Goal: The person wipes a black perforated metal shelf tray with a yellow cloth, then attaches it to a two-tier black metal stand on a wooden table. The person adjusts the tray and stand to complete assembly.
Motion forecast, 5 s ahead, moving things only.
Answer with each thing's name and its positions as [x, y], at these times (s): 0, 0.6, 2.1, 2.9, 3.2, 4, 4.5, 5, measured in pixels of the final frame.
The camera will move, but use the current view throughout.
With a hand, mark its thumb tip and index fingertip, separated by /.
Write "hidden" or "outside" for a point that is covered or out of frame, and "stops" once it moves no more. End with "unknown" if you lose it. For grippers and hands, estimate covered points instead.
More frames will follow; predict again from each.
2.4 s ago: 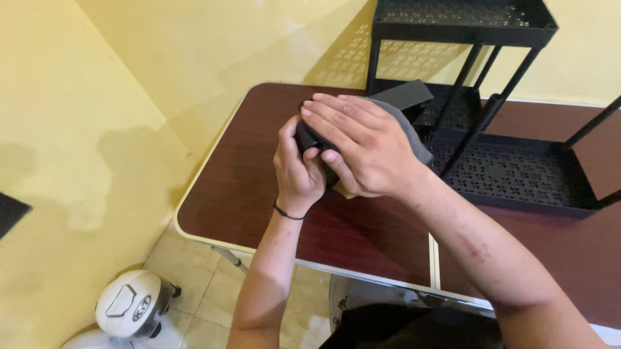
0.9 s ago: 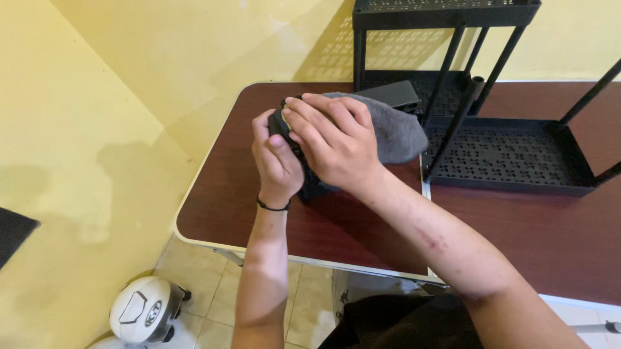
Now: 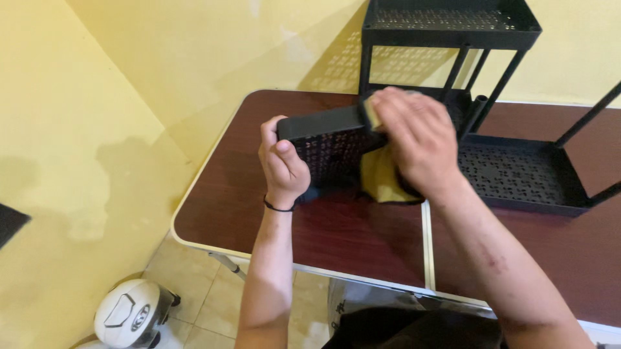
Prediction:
black perforated shelf tray: [340, 145] [346, 151] [338, 170] [348, 170] [341, 178] [338, 177] [346, 167] [334, 178]
yellow and gray cloth: [390, 160] [408, 163] [349, 166] [338, 186] [370, 178] [377, 175] [322, 189] [388, 165]
left hand: [282, 139]/[290, 119] [284, 143]/[294, 124] [261, 172]/[275, 166] [267, 178]/[281, 175] [265, 177]/[281, 177] [259, 177]/[276, 176] [264, 180]/[273, 176] [251, 170]/[266, 172]
right hand: [382, 117]/[372, 95] [384, 120]/[386, 96] [325, 165]/[312, 143] [311, 184]/[300, 158] [363, 157]/[360, 132] [378, 150]/[370, 129] [278, 184]/[276, 164] [379, 142]/[382, 122]

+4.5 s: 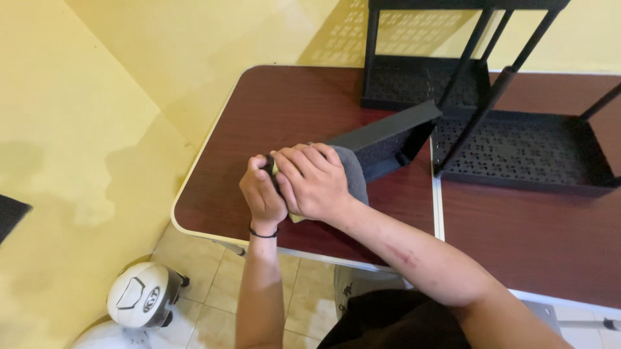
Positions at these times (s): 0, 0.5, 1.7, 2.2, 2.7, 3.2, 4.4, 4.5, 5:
black perforated shelf tray: [351, 155] [338, 167] [344, 145] [331, 140] [337, 126] [342, 163] [322, 166] stops
yellow and gray cloth: [325, 179] [396, 154] [352, 116] [329, 142] [319, 137] [409, 176] [392, 181] [391, 188] [395, 175]
left hand: [262, 169]/[273, 163] [249, 158]/[265, 159] [297, 151]/[293, 134] [281, 142]/[288, 122] [278, 140]/[284, 119] [347, 208]/[324, 172] [352, 170]/[347, 145] [350, 167]/[346, 144] [345, 166]/[351, 146]
right hand: [278, 174]/[275, 152] [387, 129]/[392, 107] [337, 92]/[355, 66] [337, 113]/[329, 90] [330, 112]/[323, 87] [429, 112]/[409, 110] [372, 174]/[375, 151] [373, 193]/[375, 170] [367, 159]/[375, 137]

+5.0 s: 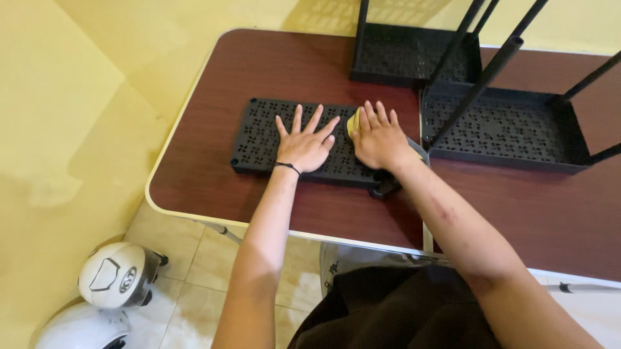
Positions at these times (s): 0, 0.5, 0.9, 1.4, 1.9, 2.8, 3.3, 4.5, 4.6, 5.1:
black perforated shelf tray: [309, 141] [306, 139] [308, 135] [313, 155] [337, 169] [339, 158] [339, 156] [339, 151] [340, 149] [344, 154]
yellow and gray cloth: [383, 147] [384, 171] [389, 130] [397, 157] [408, 158] [405, 164] [391, 141] [418, 195] [409, 194] [381, 135]
left hand: [332, 138]/[337, 116] [332, 139]/[335, 118] [330, 147]/[315, 110] [329, 134]/[297, 104] [333, 131]/[330, 108] [339, 131]/[332, 105] [340, 130]/[332, 106] [338, 122]/[331, 101] [338, 124]/[332, 103] [333, 125]/[330, 106]
right hand: [355, 130]/[363, 106] [367, 180]/[359, 157] [390, 130]/[384, 119] [376, 102]/[380, 104] [370, 142]/[370, 129] [368, 147]/[366, 139] [370, 127]/[367, 120] [386, 200]/[370, 174] [381, 185]/[359, 157] [362, 139]/[349, 119]

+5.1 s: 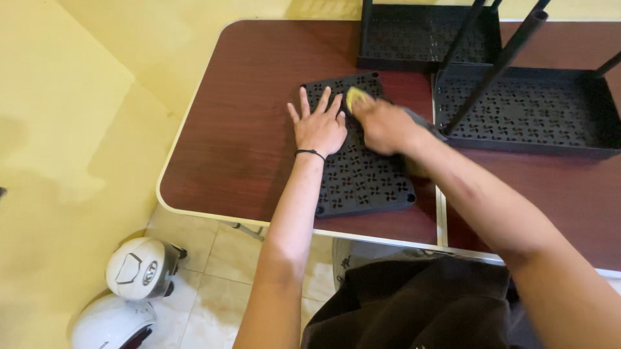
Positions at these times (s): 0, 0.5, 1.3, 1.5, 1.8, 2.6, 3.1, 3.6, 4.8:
black perforated shelf tray: [354, 145] [354, 143] [346, 160] [307, 144] [304, 149] [305, 152] [308, 152] [311, 155] [315, 152]
yellow and gray cloth: [393, 124] [410, 178] [404, 126] [413, 149] [402, 148] [390, 148] [393, 164] [392, 151] [389, 149]
left hand: [341, 117]/[338, 96] [332, 108]/[316, 88] [335, 117]/[327, 92] [330, 110]/[316, 90] [324, 108]/[319, 99] [327, 111]/[317, 109] [326, 109]/[321, 108] [325, 111]/[324, 114] [320, 136]/[287, 126]
right hand: [373, 129]/[359, 108] [407, 195]/[363, 177] [379, 106]/[376, 92] [380, 134]/[387, 136] [372, 148]/[367, 123] [363, 140]/[350, 114] [367, 175]/[347, 150] [360, 155]/[344, 131] [367, 122]/[351, 100]

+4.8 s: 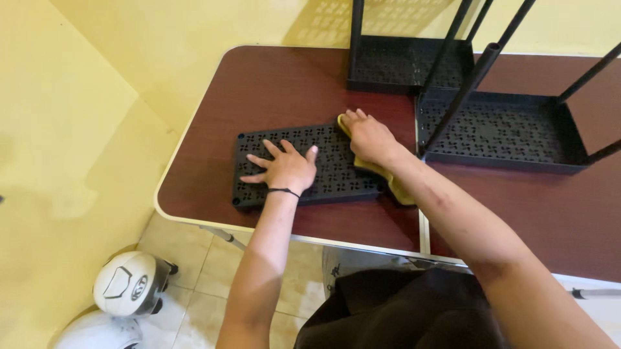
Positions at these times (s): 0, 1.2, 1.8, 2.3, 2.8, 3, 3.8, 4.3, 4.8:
black perforated shelf tray: [309, 165] [315, 150] [319, 153] [316, 152] [320, 153] [320, 152] [327, 156] stops
yellow and gray cloth: [376, 163] [359, 140] [361, 136] [372, 164] [351, 124] [358, 143] [364, 141] [359, 132] [371, 154]
left hand: [314, 150]/[283, 141] [309, 135]/[298, 116] [305, 139]/[299, 120] [297, 136]/[285, 118] [299, 137]/[288, 120] [299, 136]/[288, 119] [302, 144]/[293, 118] [309, 136]/[289, 118] [305, 135]/[287, 120]
right hand: [356, 138]/[342, 118] [338, 141]/[323, 108] [326, 137]/[310, 108] [327, 173]/[314, 153] [306, 115]/[306, 94] [313, 143]/[310, 121] [317, 136]/[318, 113] [323, 123]/[323, 101] [329, 149]/[334, 126]

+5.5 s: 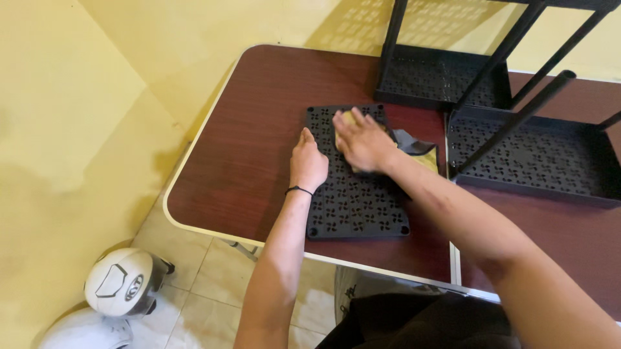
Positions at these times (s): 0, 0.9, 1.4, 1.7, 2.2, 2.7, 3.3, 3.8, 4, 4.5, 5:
black perforated shelf tray: [353, 172] [366, 168] [366, 167] [366, 167] [362, 160] [361, 164] [365, 164] [361, 155] [370, 146] [345, 134] [343, 128]
yellow and gray cloth: [390, 148] [393, 154] [393, 159] [403, 189] [392, 153] [419, 205] [424, 204] [428, 190] [436, 178] [417, 160] [415, 173]
left hand: [316, 151]/[305, 126] [326, 147]/[316, 128] [325, 145]/[315, 128] [324, 145]/[315, 127] [323, 143]/[313, 124] [326, 143]/[312, 123] [338, 145]/[332, 124] [341, 151]/[321, 127] [353, 155]/[324, 124] [352, 173]/[307, 140] [280, 146]/[277, 128]
right hand: [339, 141]/[337, 117] [341, 153]/[335, 130] [340, 160]/[335, 135] [349, 191]/[342, 163] [337, 154]/[333, 130] [377, 238]/[348, 221] [384, 239]/[355, 215] [391, 208]/[375, 190] [397, 174]/[391, 152] [367, 153]/[362, 139] [354, 154]/[352, 135]

